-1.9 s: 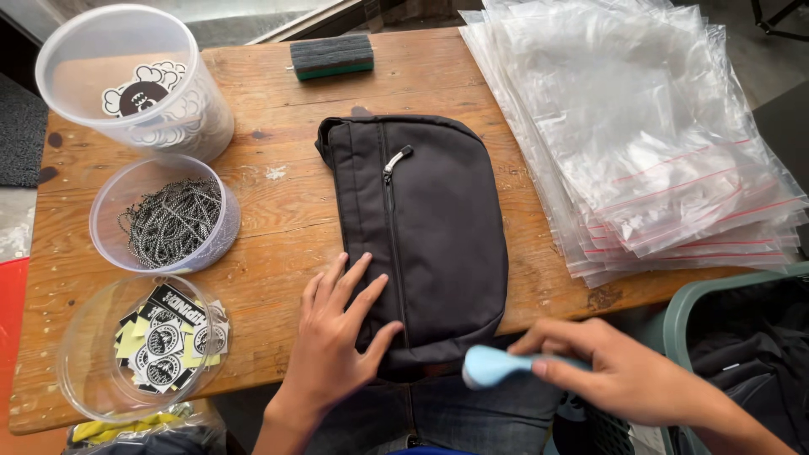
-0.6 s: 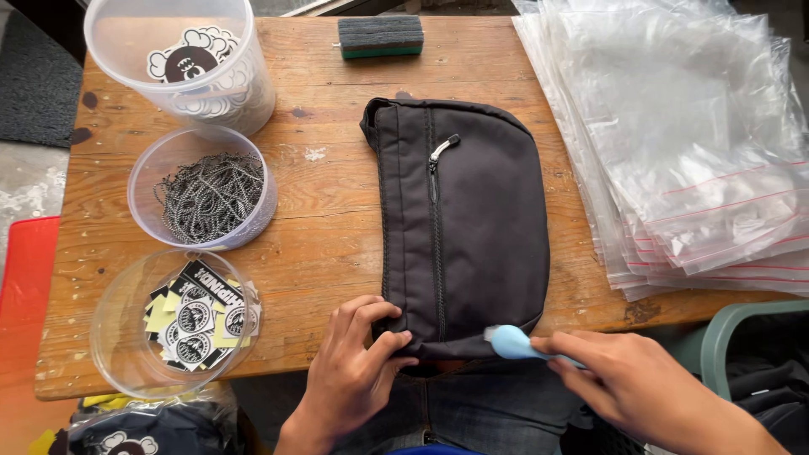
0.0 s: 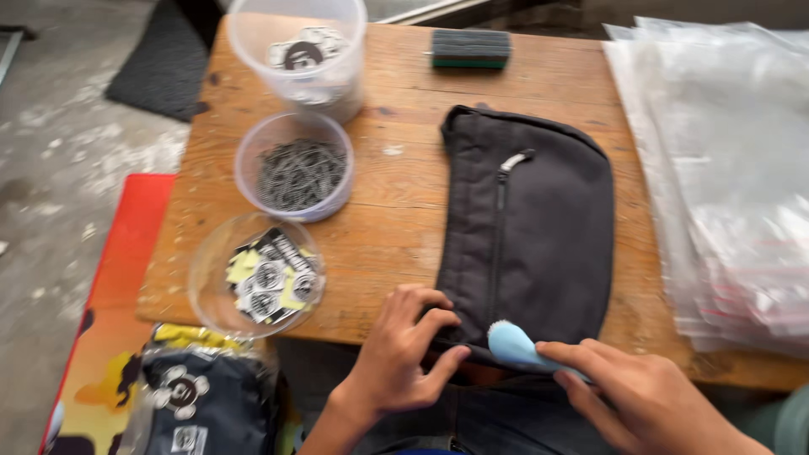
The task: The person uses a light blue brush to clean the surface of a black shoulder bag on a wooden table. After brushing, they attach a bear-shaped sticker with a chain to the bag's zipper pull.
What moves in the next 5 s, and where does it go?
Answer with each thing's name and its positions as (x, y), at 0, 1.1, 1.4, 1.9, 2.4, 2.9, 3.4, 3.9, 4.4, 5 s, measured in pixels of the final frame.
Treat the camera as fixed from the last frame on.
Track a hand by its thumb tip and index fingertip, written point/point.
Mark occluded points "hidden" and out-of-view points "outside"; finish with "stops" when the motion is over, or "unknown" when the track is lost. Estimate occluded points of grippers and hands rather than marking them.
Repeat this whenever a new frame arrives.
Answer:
light blue brush: (537, 355) (530, 333) (526, 271) (546, 184) (506, 193) (499, 173) (503, 110) (518, 127) (520, 122) (536, 91)
black shoulder bag: (527, 235) (527, 235) (525, 237) (529, 243) (527, 243) (526, 245) (525, 245) (532, 256) (534, 249) (536, 241)
left hand: (467, 349)/(455, 325) (453, 336)/(436, 300) (448, 329)/(457, 309) (438, 332)/(463, 315) (438, 334)/(445, 316) (439, 334)/(444, 319) (437, 333)/(442, 321) (482, 250)/(478, 254) (448, 119)/(453, 119) (458, 104)/(473, 101)
right hand: (564, 386)/(541, 352) (550, 354)/(528, 324) (536, 286)/(529, 275) (557, 201)/(548, 186) (513, 200)/(517, 194) (507, 175)/(508, 173) (509, 118)/(515, 111) (520, 134)/(521, 129) (521, 128)/(519, 121) (544, 108)/(539, 97)

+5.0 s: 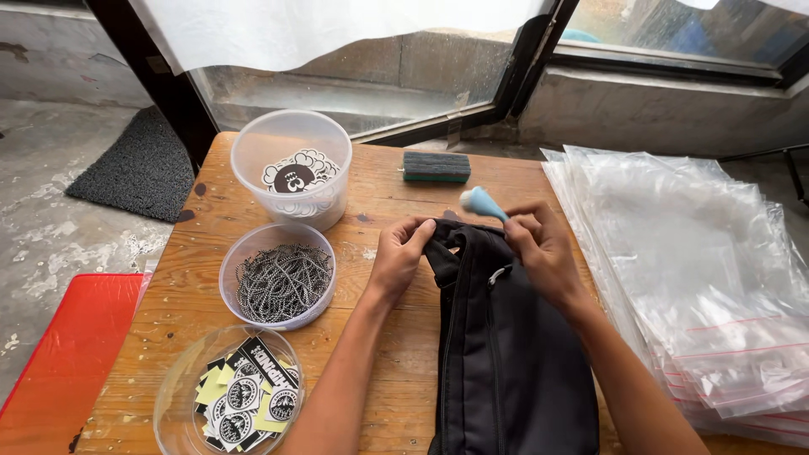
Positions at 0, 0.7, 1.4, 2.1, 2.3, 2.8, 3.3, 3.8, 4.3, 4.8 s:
light blue brush: (498, 212) (490, 224) (500, 263) (493, 269) (506, 263) (556, 297) (529, 391) (561, 390) (578, 405) (635, 383)
black shoulder bag: (512, 344) (514, 352) (507, 357) (510, 354) (514, 347) (533, 334) (524, 330) (526, 332) (527, 332) (533, 335)
left hand: (434, 221)/(446, 218) (429, 220)/(443, 219) (433, 251)/(417, 211) outside (444, 453)/(434, 442) (471, 438)/(476, 410) (478, 425)/(477, 389) (478, 426)/(481, 389) stops
right hand: (506, 226)/(501, 217) (494, 231)/(494, 223) (501, 274)/(504, 263) (497, 282)/(502, 274) (507, 275)/(512, 266) (566, 306)/(556, 295) (534, 399)/(528, 392) (572, 402)/(558, 387) (590, 416)/(572, 400) (645, 396)/(627, 382)

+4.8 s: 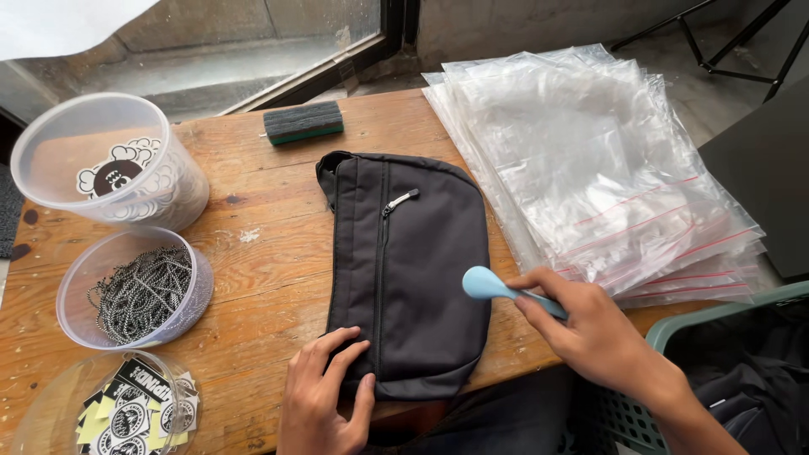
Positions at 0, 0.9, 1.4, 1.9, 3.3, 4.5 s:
light blue brush: (512, 292) (478, 309) (403, 365) (474, 393) (495, 380) (473, 325)
black shoulder bag: (408, 274) (410, 268) (393, 268) (396, 270) (412, 266) (396, 272)
left hand: (368, 376)/(367, 345) (370, 356)/(373, 328) (345, 389)/(350, 336) (346, 396)/(351, 335) (428, 346)/(430, 357) (385, 348)/(388, 366)
right hand: (520, 302)/(508, 293) (488, 319)/(475, 302) (410, 374)/(395, 361) (483, 406)/(473, 391) (509, 393)/(497, 373) (481, 335)/(468, 325)

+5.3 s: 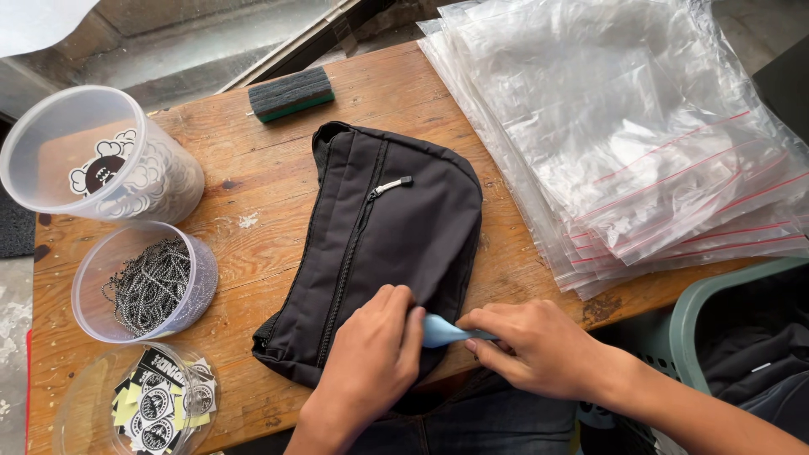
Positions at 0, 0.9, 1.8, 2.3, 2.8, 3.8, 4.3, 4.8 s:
light blue brush: (461, 334) (439, 326) (483, 207) (449, 325) (491, 220) (428, 315) (474, 235) (481, 214)
left hand: (421, 312)/(407, 326) (366, 306)/(372, 329) (366, 307)/(368, 333) (366, 306)/(373, 330) (369, 311)/(379, 329) (370, 315)/(379, 325) (370, 311)/(372, 332) (369, 310)/(367, 335)
right hand: (470, 347)/(460, 330) (448, 336)/(437, 324) (488, 217)/(494, 214) (460, 331)/(466, 326) (502, 235)/(505, 227) (439, 320)/(439, 307) (486, 245)/(485, 237) (487, 230)/(490, 222)

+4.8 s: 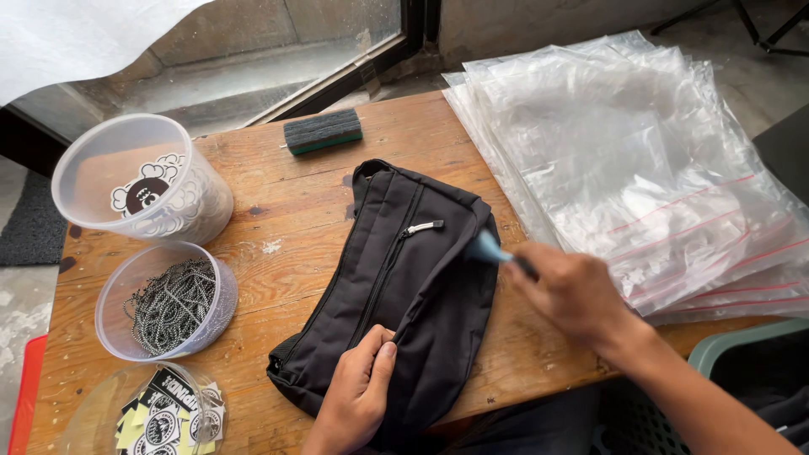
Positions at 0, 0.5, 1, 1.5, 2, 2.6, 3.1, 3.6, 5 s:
light blue brush: (503, 255) (498, 321) (509, 282) (510, 365) (488, 379) (482, 330) (499, 391) (473, 339) (531, 234)
left hand: (391, 343)/(387, 369) (392, 345)/(399, 364) (391, 342)/(398, 363) (393, 337)/(398, 358) (386, 335)/(388, 359) (389, 335)/(389, 361) (390, 335)/(391, 358) (391, 335)/(397, 357) (392, 340)/(404, 357)
right hand: (509, 271)/(512, 263) (507, 331)/(511, 326) (514, 294)/(513, 273) (514, 365)/(517, 368) (498, 377)/(491, 380) (493, 333)/(479, 329) (505, 384)/(505, 396) (489, 344)/(472, 338) (536, 251)/(535, 238)

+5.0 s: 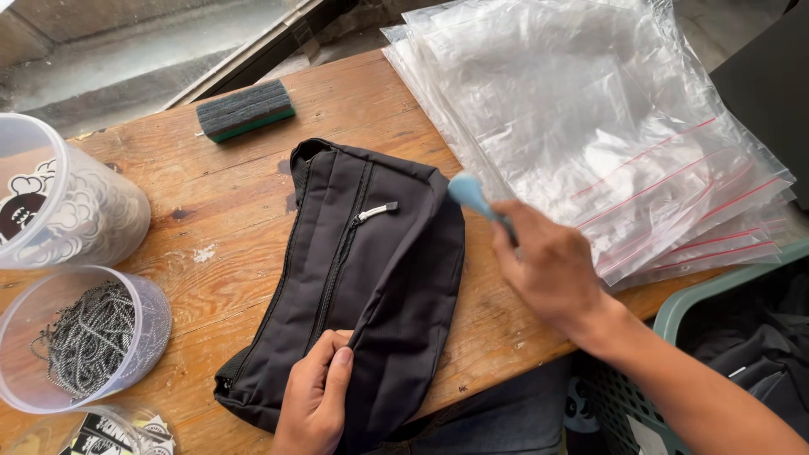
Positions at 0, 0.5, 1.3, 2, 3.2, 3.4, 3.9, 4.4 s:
light blue brush: (488, 212) (467, 253) (401, 140) (421, 342) (566, 300) (528, 275) (489, 322) (489, 322)
black shoulder bag: (358, 293) (334, 304) (335, 257) (322, 326) (379, 288) (377, 296) (346, 277) (316, 294)
left hand: (346, 349)/(363, 363) (419, 406)/(413, 367) (296, 438)/(278, 387) (262, 404)/(250, 354) (392, 397)/(360, 335) (378, 414)/(362, 367) (337, 351)/(312, 302) (337, 421)/(313, 363)
right hand: (495, 230)/(493, 216) (447, 277)/(491, 256) (381, 150)/(428, 141) (449, 275)/(438, 278) (562, 304)/(565, 286) (531, 292)/(540, 282) (423, 351)/(450, 298) (445, 279)/(451, 248)

